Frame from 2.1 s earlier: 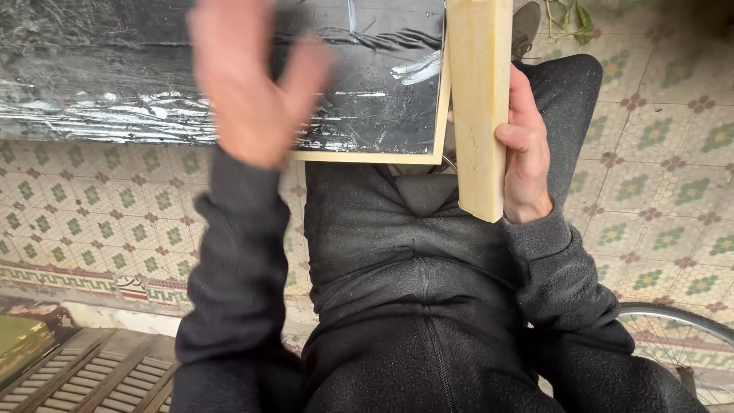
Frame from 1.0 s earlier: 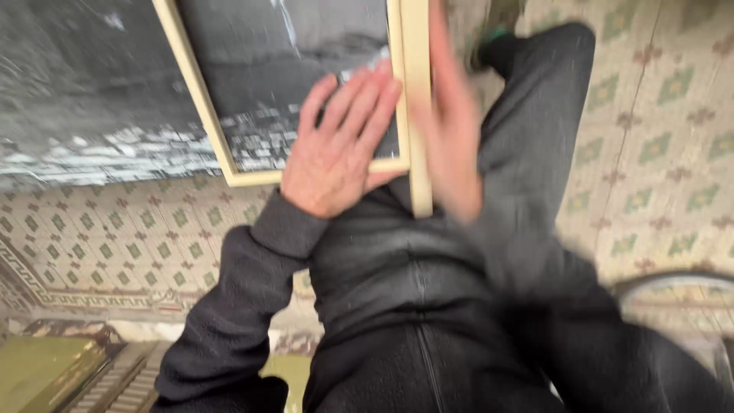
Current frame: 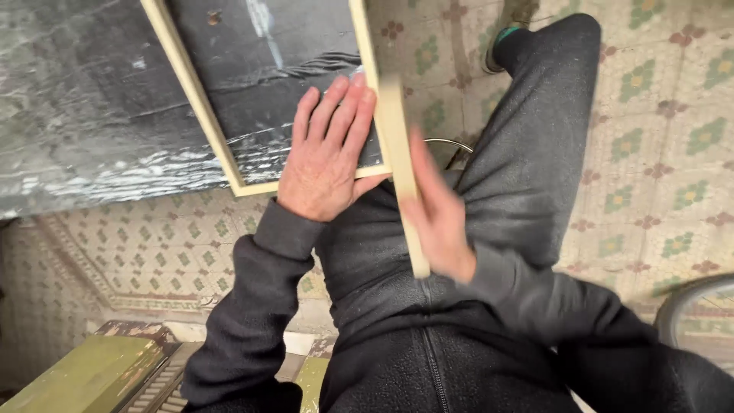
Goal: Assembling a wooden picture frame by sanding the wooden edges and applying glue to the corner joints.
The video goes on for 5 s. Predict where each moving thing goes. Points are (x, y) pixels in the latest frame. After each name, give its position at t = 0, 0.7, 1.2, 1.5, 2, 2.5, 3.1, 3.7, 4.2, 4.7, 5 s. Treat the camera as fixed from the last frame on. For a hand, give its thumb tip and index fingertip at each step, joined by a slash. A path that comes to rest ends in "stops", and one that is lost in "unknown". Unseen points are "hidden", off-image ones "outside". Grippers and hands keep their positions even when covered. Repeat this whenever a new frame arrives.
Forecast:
rectangular wooden picture frame: (266, 55) (275, 70) (270, 65) (268, 60) (268, 58) (271, 67) (286, 64) (289, 41) (288, 37) (284, 39) (277, 41)
long wooden sanding block: (401, 174) (387, 81) (389, 121) (378, 61) (383, 69) (383, 92) (404, 162) outside outside outside outside
left hand: (393, 173)/(366, 88) (393, 173)/(365, 90) (394, 178)/(364, 95) (389, 168)/(361, 85) (391, 170)/(360, 86) (391, 175)/(363, 90) (397, 179)/(361, 69) (396, 187)/(367, 77) (394, 179)/(367, 74) (394, 182)/(369, 79) (384, 192)/(371, 91)
right hand: (399, 164)/(414, 105) (376, 52)/(381, 24) (392, 141)/(405, 84) (380, 68)/(387, 30) (389, 113)/(400, 60) (373, 53)/(373, 26) (394, 148)/(412, 87) outside outside outside (376, 13)/outside

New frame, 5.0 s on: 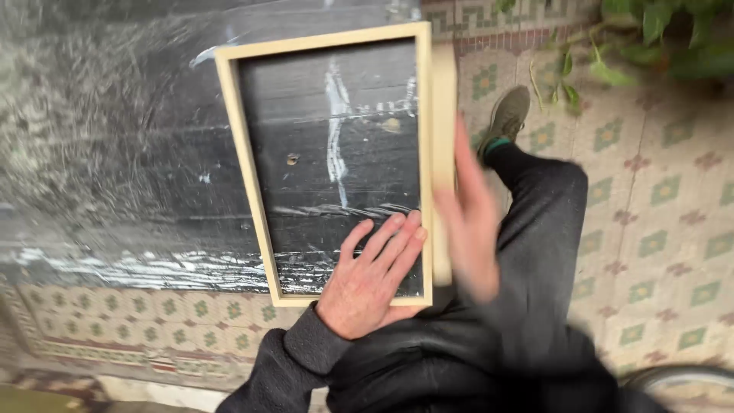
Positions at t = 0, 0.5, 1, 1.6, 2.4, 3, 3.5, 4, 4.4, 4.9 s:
rectangular wooden picture frame: (335, 170) (325, 164) (328, 165) (327, 160) (327, 159) (334, 159) (339, 161) (346, 200) (351, 192) (358, 185)
long wooden sanding block: (443, 163) (428, 100) (424, 62) (429, 96) (410, 80) (411, 121) (418, 143) (442, 185) (458, 162) (462, 157)
left hand: (415, 314)/(417, 230) (418, 303)/(405, 228) (418, 304)/(406, 228) (416, 304)/(405, 225) (412, 299)/(406, 224) (410, 296)/(406, 222) (410, 298)/(406, 221) (425, 301)/(415, 225) (427, 301)/(424, 222) (423, 308)/(424, 228)
right hand: (437, 181)/(458, 122) (430, 131)/(452, 72) (420, 92)/(445, 36) (427, 127)/(444, 68) (416, 82)/(420, 50) (407, 135)/(410, 97) (420, 131)/(432, 89) (444, 158)/(467, 110) (455, 169)/(474, 128) (459, 178)/(484, 130)

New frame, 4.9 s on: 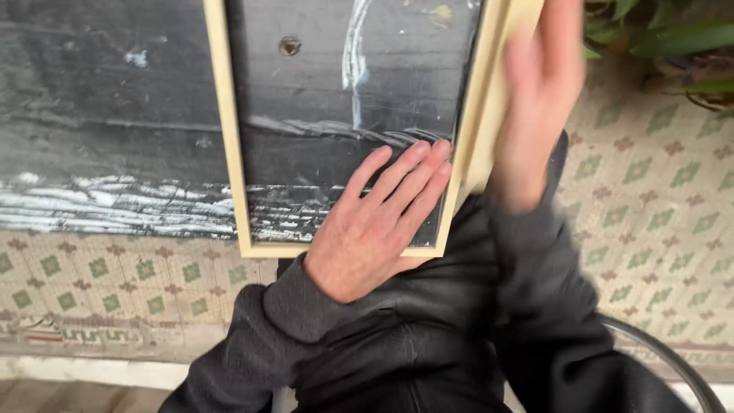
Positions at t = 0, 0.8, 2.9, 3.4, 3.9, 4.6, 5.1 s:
rectangular wooden picture frame: (350, 103) (343, 81) (342, 124) (343, 122) (347, 125) (356, 67) (356, 67)
long wooden sanding block: (499, 75) (505, 46) (448, 246) (445, 260) (480, 230) (511, 202) (520, 205)
left hand: (416, 263)/(438, 165) (424, 264)/(443, 163) (429, 260)/(440, 163) (425, 261)/(439, 160) (420, 264)/(436, 163) (433, 264)/(467, 229) (468, 135)/(464, 75)
right hand: (493, 102)/(531, 41) (497, 70)/outside (442, 247)/(467, 195) (438, 258)/(461, 214) unknown

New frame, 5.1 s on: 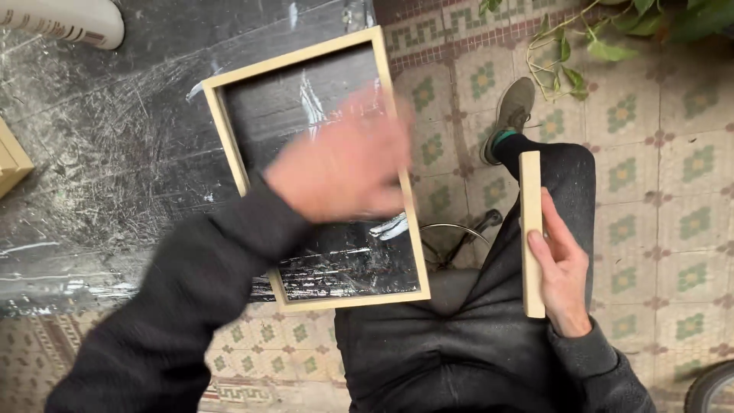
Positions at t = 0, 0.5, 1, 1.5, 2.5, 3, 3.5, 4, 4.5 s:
rectangular wooden picture frame: (321, 178) (321, 178) (321, 178) (338, 198) (300, 202) (298, 220) (295, 215) (304, 214) (309, 214)
long wooden sanding block: (531, 234) (538, 226) (562, 240) (553, 327) (446, 354) (439, 347) (435, 256) (443, 290) (443, 239)
left hand: (405, 197)/(394, 156) (409, 290)/(417, 209) (355, 201)/(368, 179) (237, 140)/(230, 134) (211, 248)/(199, 246) (419, 296)/(415, 249) (423, 285)/(408, 230) (431, 286)/(406, 226) (432, 289)/(407, 227)
right hand: (531, 234)/(545, 195) (537, 233)/(552, 193) (560, 256)/(584, 205) (565, 358)/(542, 271) (470, 392)/(437, 298) (469, 388)/(437, 295) (436, 266)/(448, 221) (437, 277)/(452, 228) (437, 241)/(451, 196)

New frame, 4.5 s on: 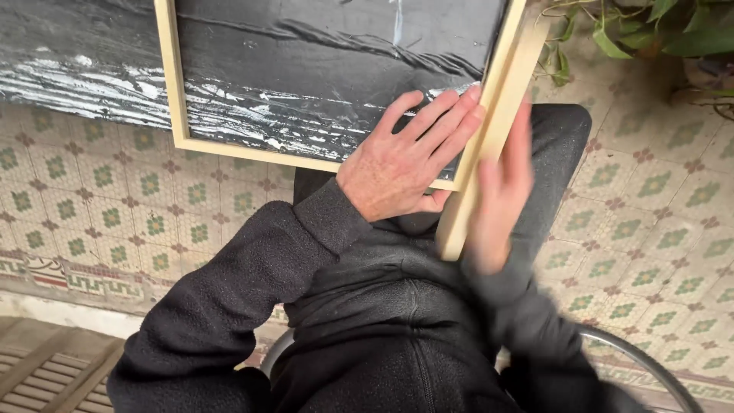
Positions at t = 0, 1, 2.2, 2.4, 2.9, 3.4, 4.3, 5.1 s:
rectangular wooden picture frame: (333, 57) (319, 59) (319, 48) (330, 50) (328, 46) (337, 55) (338, 59) (329, 80)
long wooden sanding block: (493, 138) (509, 32) (496, 170) outside outside (520, 55) (506, 94) (498, 126)
left hand: (449, 192)/(474, 105) (442, 191)/(468, 99) (448, 190)/(466, 89) (443, 183)/(463, 89) (446, 189)/(473, 91) (443, 193)/(482, 85) (447, 197)/(480, 83) (442, 190)/(482, 90)
right hand: (491, 136)/(524, 91) (508, 40)/outside (485, 159)/(523, 94) outside outside (516, 65)/(549, 3) (506, 85)/(547, 27) (499, 123)/(532, 78)

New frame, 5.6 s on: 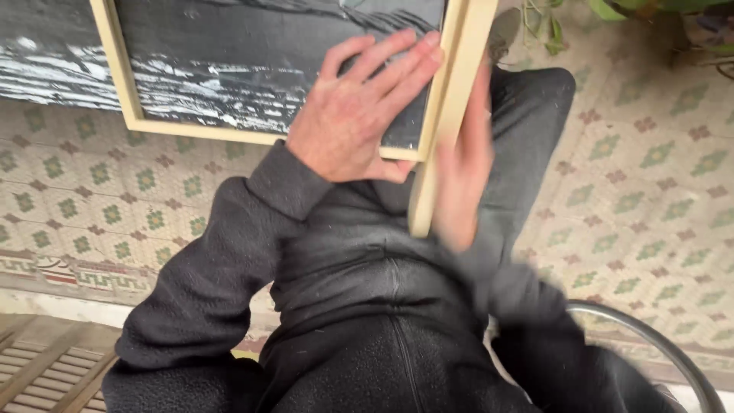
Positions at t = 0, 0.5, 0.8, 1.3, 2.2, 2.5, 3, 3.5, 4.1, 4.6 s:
rectangular wooden picture frame: (275, 40) (295, 21) (313, 24) (314, 24) (319, 25) (316, 5) outside (308, 1) (289, 26) (284, 31)
long wooden sanding block: (454, 103) (431, 128) (425, 62) (428, 80) (437, 77) (440, 76) (444, 32) outside outside (487, 13)
left hand: (403, 167)/(433, 52) (409, 162)/(430, 49) (414, 162)/(429, 51) (420, 160)/(425, 47) (413, 157)/(424, 49) (411, 158)/(425, 45) (414, 161)/(422, 46) (412, 163)/(429, 49) (413, 169)/(436, 53) (416, 175)/(441, 61)
right hand: (451, 117)/(483, 60) (430, 155)/(452, 108) (426, 56)/(428, 35) (417, 108)/(440, 63) unknown

